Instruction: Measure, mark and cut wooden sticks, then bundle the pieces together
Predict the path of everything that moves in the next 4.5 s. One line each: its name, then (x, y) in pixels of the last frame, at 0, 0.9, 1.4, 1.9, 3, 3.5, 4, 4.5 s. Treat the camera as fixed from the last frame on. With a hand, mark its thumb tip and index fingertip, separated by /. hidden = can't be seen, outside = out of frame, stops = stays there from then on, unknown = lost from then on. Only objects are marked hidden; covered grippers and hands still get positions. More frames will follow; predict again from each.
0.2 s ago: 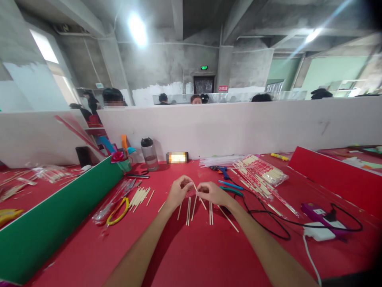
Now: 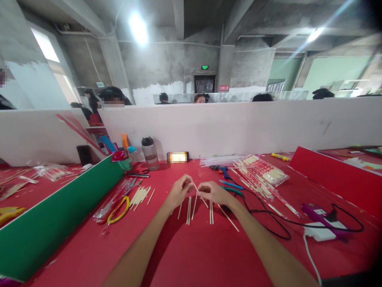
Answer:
short wooden stick: (201, 197) (207, 183) (214, 189) (205, 195) (205, 208) stops
short wooden stick: (195, 207) (195, 207) (195, 207) (195, 207) (195, 207) (194, 204) (194, 200) (194, 196)
left hand: (194, 184)/(192, 185) (190, 182)/(190, 188) (187, 186)/(186, 188) (176, 184)/(176, 184) (193, 196)/(190, 198) (196, 199)/(192, 202) (197, 199)/(193, 202) (196, 188)/(194, 193)
right hand: (198, 194)/(199, 196) (205, 182)/(205, 180) (210, 175)/(211, 175) (203, 186)/(203, 181) (201, 194)/(200, 192) (202, 195)/(201, 193) (202, 195)/(202, 193) (200, 186)/(198, 185)

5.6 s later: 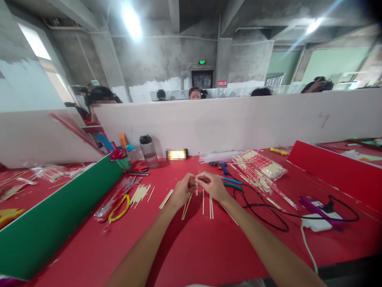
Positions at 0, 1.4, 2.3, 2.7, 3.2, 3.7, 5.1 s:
short wooden stick: (204, 203) (204, 203) (205, 205) (206, 207) (199, 200) (202, 204) (200, 190)
short wooden stick: (196, 187) (195, 198) stops
short wooden stick: (198, 187) (208, 205) (209, 207) (211, 208) (206, 202) (202, 206) (201, 190)
left hand: (197, 187)/(196, 181) (193, 195)/(195, 190) (190, 189)/(193, 188) (186, 189)/(189, 187) (180, 184)/(182, 183) (192, 195)/(199, 194) (198, 182)/(197, 177)
right hand: (198, 181)/(196, 180) (203, 192)/(204, 191) (201, 192)/(200, 186) (202, 194)/(199, 187) (201, 191)/(198, 184) (201, 192)/(196, 185) (200, 181)/(199, 177)

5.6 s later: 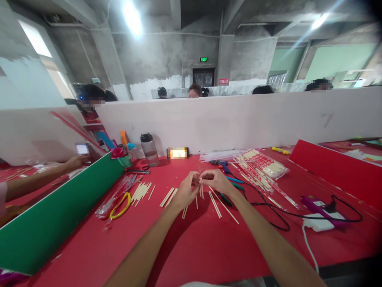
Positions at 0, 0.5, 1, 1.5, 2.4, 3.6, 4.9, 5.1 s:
short wooden stick: (201, 188) (201, 188) (201, 188) (201, 188) (205, 202) stops
short wooden stick: (197, 199) (197, 199) (197, 199) (197, 199) (197, 199) (191, 186) (198, 192) (198, 192)
short wooden stick: (202, 189) (202, 188) (202, 189) (202, 189) (207, 202) stops
left hand: (201, 183)/(200, 176) (201, 187)/(201, 179) (201, 191)/(202, 184) (201, 193)/(202, 186) (190, 191)/(191, 190) (191, 181)/(191, 188) (197, 197)/(194, 201) (196, 197)/(194, 201)
right hand: (200, 182)/(200, 181) (200, 182)/(199, 182) (200, 183)/(200, 184) (200, 183)/(200, 184) (202, 191)/(202, 187) (204, 186)/(202, 184) (207, 199)/(204, 193) (206, 199)/(203, 193)

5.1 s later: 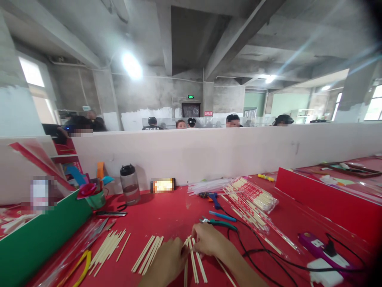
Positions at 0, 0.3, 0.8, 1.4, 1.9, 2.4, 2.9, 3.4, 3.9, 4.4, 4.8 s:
long wooden stick: (223, 269) (223, 269) (223, 269) (223, 269) (208, 258) (188, 222) (178, 224) (180, 223) stops
short wooden stick: (186, 243) (185, 243) (182, 230) (176, 235) (177, 234) (182, 231) (181, 231) (183, 232) (182, 235) hidden hidden
left hand: (184, 248)/(181, 255) (187, 247)/(183, 255) (181, 230)/(185, 228) (184, 223)/(187, 221) (181, 222)/(179, 220) (185, 226)/(183, 225) (184, 226)/(181, 229) (186, 229)/(183, 228) (187, 231)/(183, 225) (187, 224)/(190, 231) (188, 225)/(190, 232)
right hand: (196, 250)/(192, 241) (195, 251)/(192, 241) (209, 244)/(209, 243) (211, 235)/(201, 232) (209, 246)/(200, 232) (193, 215)/(191, 213) (185, 221)/(183, 220) (185, 222)/(184, 223) (186, 219)/(186, 223) stops

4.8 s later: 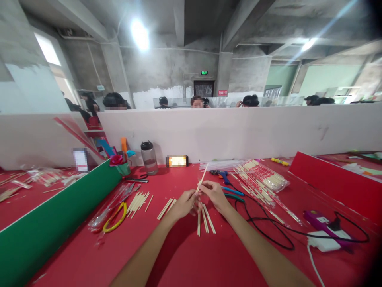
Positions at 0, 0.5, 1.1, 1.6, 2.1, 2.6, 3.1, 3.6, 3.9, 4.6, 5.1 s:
blue marker pen: (233, 191) (233, 191) (233, 191) (233, 191) (233, 191) (226, 188) (216, 176) (210, 183) (206, 187) (213, 189) (218, 183)
long wooden stick: (200, 184) (201, 185) (201, 184) (200, 184) (196, 183) (195, 184) (194, 182) (194, 182) (194, 183) (194, 181) (191, 185)
left hand: (200, 192)/(201, 198) (201, 193)/(202, 199) (199, 192)/(201, 199) (199, 189)/(199, 201) (196, 188)/(195, 197) (196, 188)/(195, 198) (194, 187)/(194, 196) (195, 187)/(194, 196) (195, 187)/(194, 196) (195, 187)/(194, 196) (193, 187)/(194, 193)
right hand: (199, 185)/(199, 189) (199, 185)/(200, 189) (199, 186)/(198, 190) (199, 186)/(198, 190) (214, 177)/(211, 178) (223, 188)/(224, 188) (217, 180)/(215, 179) (202, 192)/(204, 193) (200, 194)/(205, 188) (210, 180)/(202, 176) (208, 180)/(203, 176)

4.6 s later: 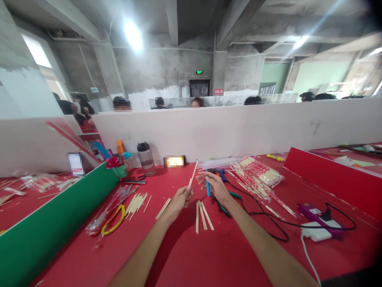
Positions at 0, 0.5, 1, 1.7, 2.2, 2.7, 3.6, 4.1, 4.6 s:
blue marker pen: (208, 187) (212, 181) (211, 179) (215, 180) (209, 180) stops
right hand: (206, 178)/(198, 174) (204, 179)/(199, 175) (204, 177)/(199, 173) (203, 178)/(203, 179) (200, 181)/(197, 179) stops

